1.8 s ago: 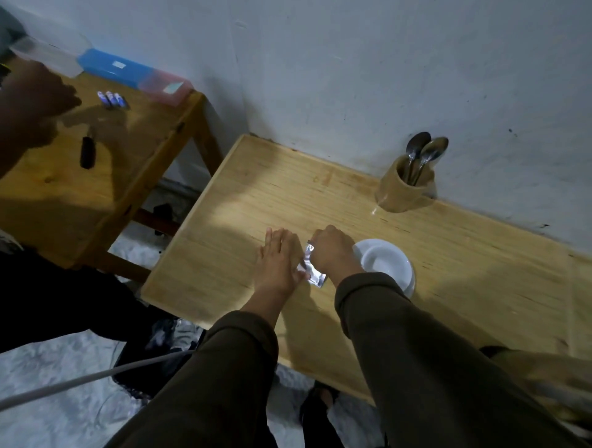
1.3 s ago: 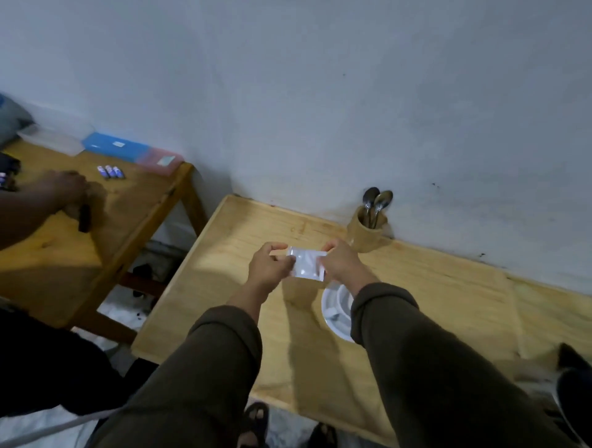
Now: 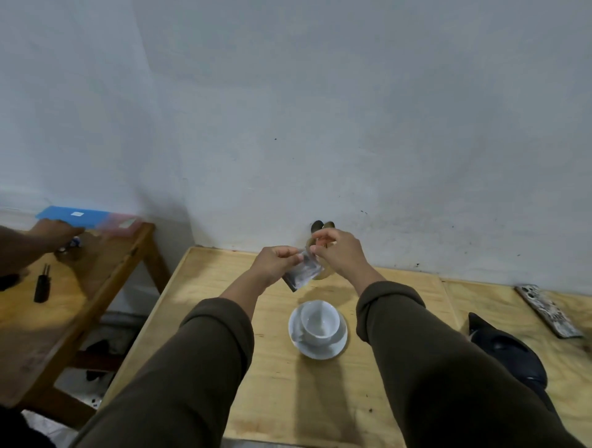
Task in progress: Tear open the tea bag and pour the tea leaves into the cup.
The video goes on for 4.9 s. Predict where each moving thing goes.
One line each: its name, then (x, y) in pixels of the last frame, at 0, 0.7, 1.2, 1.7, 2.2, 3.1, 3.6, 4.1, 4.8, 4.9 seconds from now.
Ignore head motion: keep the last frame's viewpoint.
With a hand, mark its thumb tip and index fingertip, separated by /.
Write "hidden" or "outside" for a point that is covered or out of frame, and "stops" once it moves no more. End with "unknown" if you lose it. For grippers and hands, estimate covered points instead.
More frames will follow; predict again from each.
silver tea sachet: (302, 271) (303, 271) (301, 268) (314, 303) (319, 314) (319, 308) stops
left hand: (302, 255)/(305, 254) (301, 249)/(309, 256) (298, 250)/(306, 256) (313, 294)/(314, 301) (312, 301)/(309, 311) (314, 281)/(314, 305) (313, 277)/(313, 303) (313, 275)/(311, 303) (313, 285)/(314, 300) (313, 294)/(310, 303)
right hand: (312, 248)/(311, 238) (311, 251)/(307, 251) (306, 252)/(304, 252) (322, 301)/(319, 303) (334, 324)/(331, 326) (331, 313)/(328, 310) (333, 302)/(339, 312) (331, 305)/(338, 310) (331, 309)/(331, 314) (331, 310)/(331, 316)

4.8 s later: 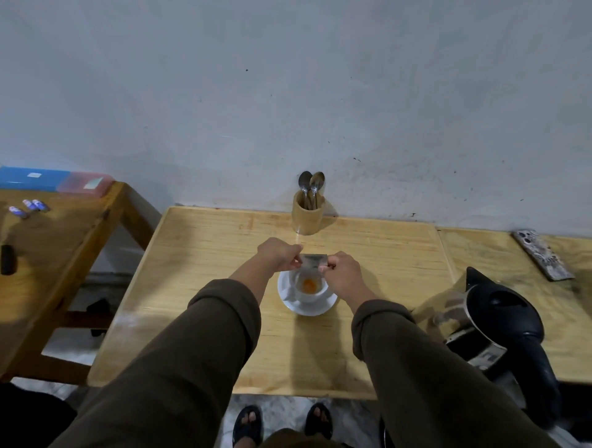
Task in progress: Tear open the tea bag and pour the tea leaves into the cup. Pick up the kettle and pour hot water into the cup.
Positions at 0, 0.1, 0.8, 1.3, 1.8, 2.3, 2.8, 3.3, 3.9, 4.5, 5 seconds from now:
silver tea sachet: (313, 261) (313, 264) (277, 258) (255, 285) (255, 285) (254, 290) stops
steel kettle with black handle: (486, 334) (486, 334) (486, 334) (486, 334) (486, 334) (486, 334) (463, 334) (461, 323) (396, 286) (378, 288) (378, 282)
left hand: (301, 243)/(302, 260) (301, 253)/(298, 263) (260, 265)/(260, 263) (240, 293)/(245, 290) (259, 293)/(258, 288) (305, 312)/(296, 304) (315, 315)/(307, 310) (312, 308)/(303, 308) (289, 291)/(290, 300) (291, 286)/(289, 297) (291, 286)/(289, 296)
right hand: (321, 267)/(321, 272) (321, 268)/(321, 274) (279, 273)/(284, 262) (261, 295)/(260, 295) (274, 270)/(272, 258) (404, 305)/(399, 286) (513, 370)/(529, 335) (517, 368)/(529, 370) (409, 267)/(418, 233) (338, 253)/(340, 225) (332, 251)/(331, 224)

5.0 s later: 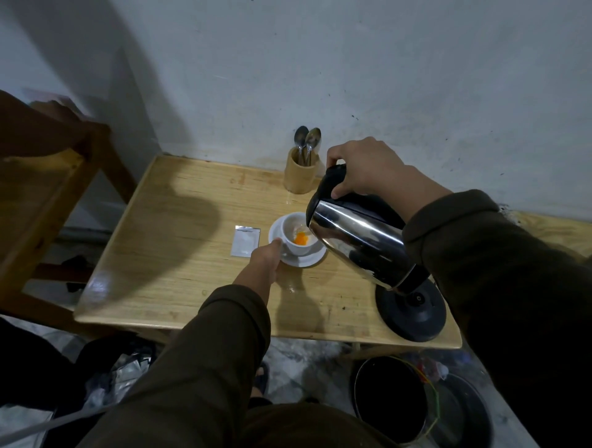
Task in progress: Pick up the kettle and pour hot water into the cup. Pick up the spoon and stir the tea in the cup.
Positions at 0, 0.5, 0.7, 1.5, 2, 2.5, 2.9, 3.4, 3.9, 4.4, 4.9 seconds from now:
steel kettle with black handle: (366, 235) (370, 232) (370, 232) (368, 231) (368, 233) (374, 248) (421, 256) (451, 283) (453, 293) (465, 277) (465, 277)
left hand: (282, 238)/(278, 250) (282, 239)/(277, 248) (283, 238)/(278, 248) (283, 237)/(277, 248) (282, 236)/(277, 247) (284, 245)/(284, 252) (304, 263)/(291, 262) (307, 267)/(295, 262) (304, 268)/(296, 266) (294, 258)/(288, 262) (283, 239)/(277, 251)
right hand: (328, 196)/(329, 170) (330, 193)/(328, 166) (331, 194)/(329, 168) (328, 195)/(321, 168) (331, 196)/(324, 170) (362, 209)/(367, 186) (450, 240)/(471, 234) (490, 294)/(513, 288) (485, 318)/(512, 313) (441, 293)/(463, 278) (341, 216)/(345, 208)

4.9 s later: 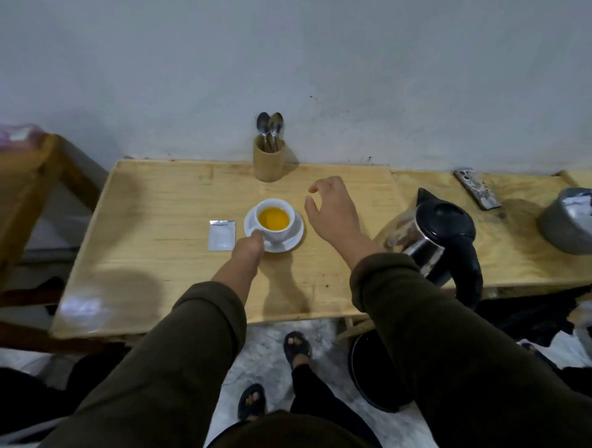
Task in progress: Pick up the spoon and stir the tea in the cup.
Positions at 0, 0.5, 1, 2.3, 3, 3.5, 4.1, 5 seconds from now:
metal spoon: (274, 136) (274, 136) (273, 137) (289, 215) (283, 199) (278, 205) (276, 201) (285, 200)
left hand: (258, 227)/(255, 240) (255, 216)/(259, 233) (256, 227)/(260, 228) (257, 228)/(254, 238) (257, 228)/(250, 237) (256, 228)/(253, 239) stops
right hand: (309, 195)/(313, 187) (277, 141)/(281, 146) (269, 146)/(280, 142) (295, 210)/(298, 209) (290, 185)/(285, 185) (282, 190)/(276, 193) (285, 193)/(278, 196) (290, 188)/(283, 191)

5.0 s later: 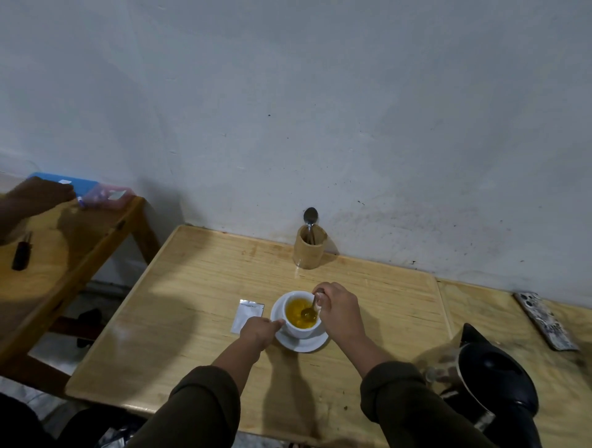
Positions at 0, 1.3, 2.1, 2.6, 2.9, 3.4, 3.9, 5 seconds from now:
metal spoon: (314, 301) (308, 297) (306, 306) (306, 303) (314, 299) (313, 299) (309, 311) (359, 352)
left hand: (283, 317)/(279, 329) (283, 318)/(278, 334) (284, 318)/(278, 331) (284, 319)/(279, 335) (283, 319)/(275, 333) (284, 319)/(276, 332) (284, 318)/(276, 332) (288, 337)/(281, 332)
right hand: (322, 290)/(314, 290) (316, 291)/(308, 290) (313, 293)/(307, 296) (313, 296)/(306, 296) (321, 290)/(313, 290) (321, 289)/(314, 291) (310, 304)/(306, 302) (354, 385)/(356, 380)

